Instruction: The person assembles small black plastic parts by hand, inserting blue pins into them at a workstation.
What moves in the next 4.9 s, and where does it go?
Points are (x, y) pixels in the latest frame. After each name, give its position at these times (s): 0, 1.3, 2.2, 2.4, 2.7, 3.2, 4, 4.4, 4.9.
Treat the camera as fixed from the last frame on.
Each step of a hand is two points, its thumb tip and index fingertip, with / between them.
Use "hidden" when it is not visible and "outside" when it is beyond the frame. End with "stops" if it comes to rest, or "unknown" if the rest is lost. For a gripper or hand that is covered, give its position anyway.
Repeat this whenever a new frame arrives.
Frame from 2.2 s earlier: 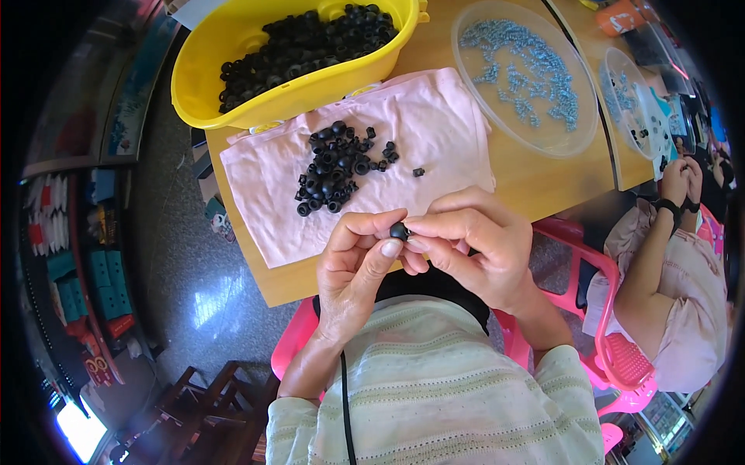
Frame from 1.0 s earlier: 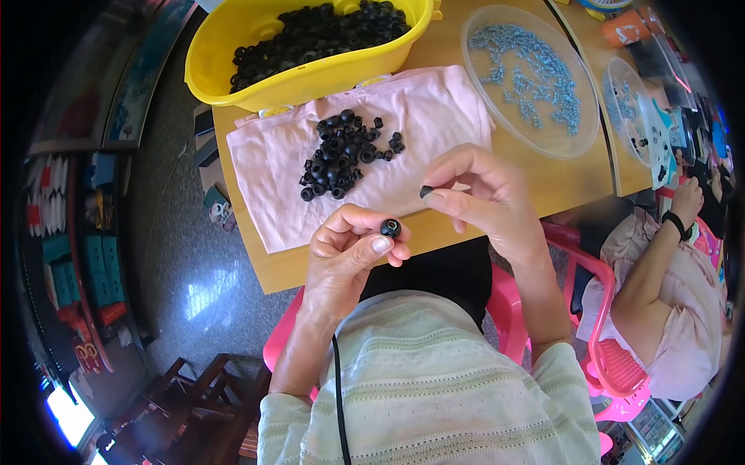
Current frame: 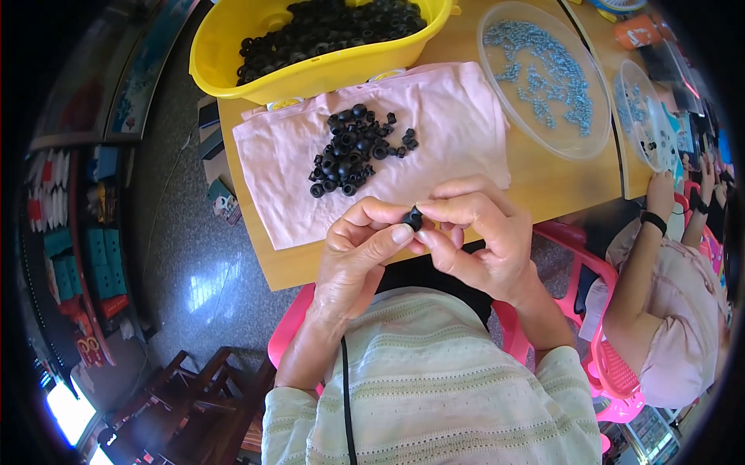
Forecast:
round black plastic shell: (380, 151) (380, 151) (380, 151) (384, 150) (395, 172) (409, 191) (398, 204) (398, 206) (416, 216)
right hand: (426, 234)/(426, 210) (434, 164)/(435, 139) (392, 163)/(396, 142) (398, 161)/(397, 141) (407, 182)/(412, 158) (422, 197)/(422, 185) (512, 136)/(517, 126) (548, 126)/(553, 123) (505, 182)/(515, 173)

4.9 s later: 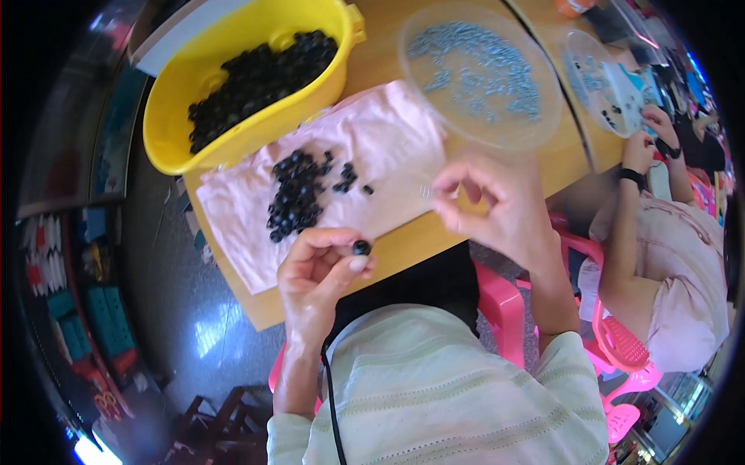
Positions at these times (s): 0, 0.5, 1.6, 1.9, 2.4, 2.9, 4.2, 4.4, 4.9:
round black plastic shell: (361, 248) (373, 260) (363, 260) (359, 251) (361, 259) (360, 261) hidden hidden hidden
small black plastic plunger: (368, 189) (368, 189) (372, 201) (370, 234) (367, 254) (365, 255) hidden hidden hidden
small blue metal spring: (426, 193) (384, 258) (372, 259) (367, 247) hidden hidden hidden hidden hidden
left hand: (360, 261)/(349, 235) (367, 270)/(368, 249) (363, 268)/(361, 248) (359, 260)/(353, 241) (360, 266)/(357, 247) (353, 266)/(354, 256) (155, 9)/outside (187, 31)/(184, 13) (287, 230)/(279, 206)
right hand: (445, 195)/(454, 183) (396, 258)/(401, 250) (390, 203)/(387, 193) (386, 232)/(381, 221) (383, 250)/(375, 239) (381, 267)/(365, 247) (377, 238)/(368, 223) (381, 230)/(375, 220) (378, 212)/(373, 203)

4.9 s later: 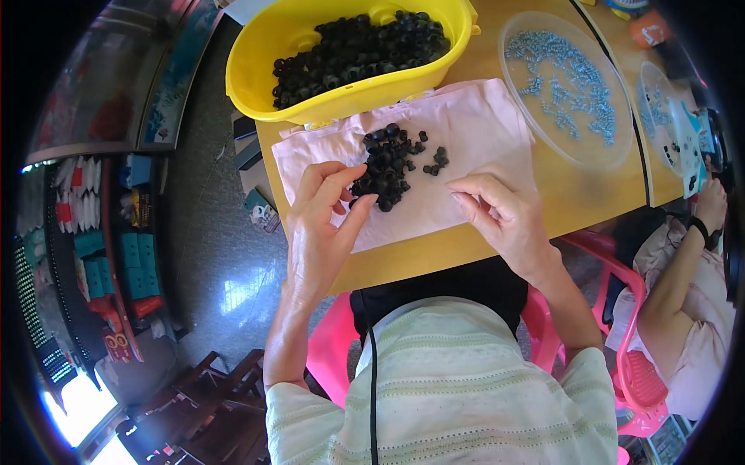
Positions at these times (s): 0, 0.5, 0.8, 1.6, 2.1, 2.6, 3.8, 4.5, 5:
round black plastic shell: (362, 193) (365, 187) (411, 225) (462, 233) (459, 228) (429, 208) (429, 226) hidden hidden
small blue metal spring: hidden hidden hidden hidden (560, 88) (475, 190) (465, 197) (475, 196) (486, 190)
small blue metal spring: hidden hidden hidden hidden hidden hidden hidden (466, 205) (452, 199)
left hand: (368, 200)/(365, 174) (369, 199)/(364, 180) (409, 236)/(406, 211) (459, 247)/(463, 224) (454, 231)/(460, 217) (462, 206)/(459, 190) (457, 211)/(452, 201) (452, 205)/(451, 208) (443, 210)/(437, 196)
right hand: (461, 200)/(461, 190) (472, 202)/(472, 193) (505, 180)/(504, 169) (536, 94)/(535, 85) (567, 96)/(563, 93) (488, 189)/(482, 189) (476, 198)/(476, 190) (485, 198)/(473, 191) (490, 200)/(489, 185)

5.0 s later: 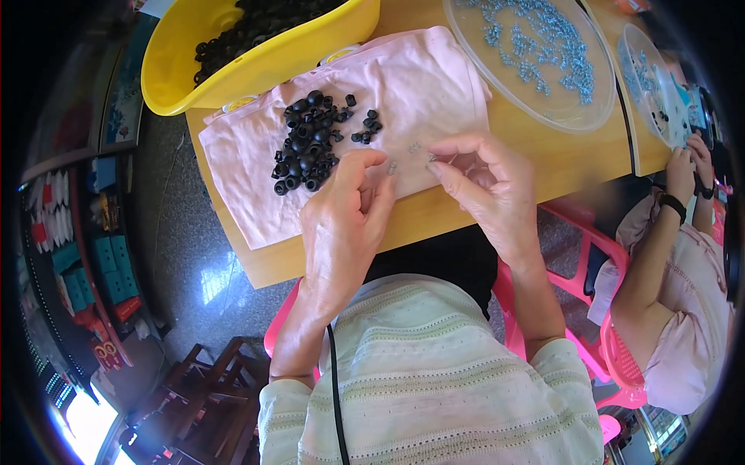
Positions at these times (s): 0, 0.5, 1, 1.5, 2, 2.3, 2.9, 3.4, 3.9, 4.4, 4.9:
round black plastic shell: hidden (356, 212) (352, 227) (362, 236) (360, 229) (349, 230) (346, 243) (351, 247) (343, 245) (351, 258) (363, 259)
small blue metal spring: (432, 158) (425, 159) (430, 163) (377, 240) (361, 233) (354, 230) (350, 242) (355, 247) (345, 243) hidden hidden
small black plastic plunger: hidden hidden hidden hidden hidden hidden hidden (357, 178) (359, 232) (349, 259) (365, 254)
left hand: (382, 184)/(374, 169) (363, 226)/(374, 196) (352, 240)/(344, 215) (346, 243)/(351, 219) (357, 239)/(354, 217) (341, 234)/(338, 216) (341, 251)/(336, 231) (344, 255)/(343, 233) (333, 255)/(337, 236) (339, 265)/(344, 249) (353, 264)/(354, 251)
right hand: (437, 169)/(434, 152) (443, 165)/(436, 148) (437, 173)/(439, 160) (389, 249)/(380, 230) (380, 244)/(360, 219) (379, 219)/(357, 191) (374, 189)/(367, 182) (374, 178)/(370, 172) (375, 228)/(364, 219) (368, 258)/(349, 243) (378, 265)/(355, 244)

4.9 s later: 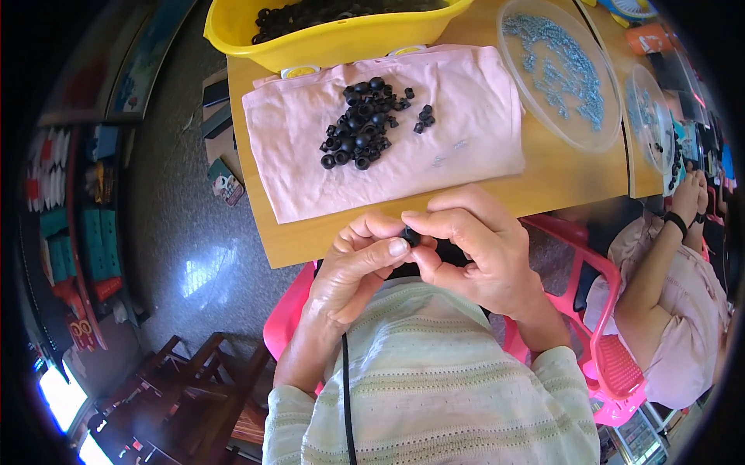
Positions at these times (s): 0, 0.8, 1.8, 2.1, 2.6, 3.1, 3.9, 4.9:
round black plastic shell: (410, 237) outside hidden hidden hidden hidden hidden hidden
pile of black plastic parts: (362, 123) (362, 123) (362, 123) (362, 123) (367, 123) (388, 110) stops
left hand: (398, 242)/(398, 230) outside (296, 167)/(298, 154) (301, 188)/(297, 156) (358, 170)/(339, 113) (377, 151)/(362, 96) (356, 302)/(374, 245) unknown
right hand: (421, 245)/(413, 217) (472, 215)/(484, 168) (447, 210)/(447, 198) (470, 208)/(467, 189) (434, 169)/(438, 161) (435, 150)/(439, 134) (452, 132)/(454, 114) (689, 183)/(689, 182)

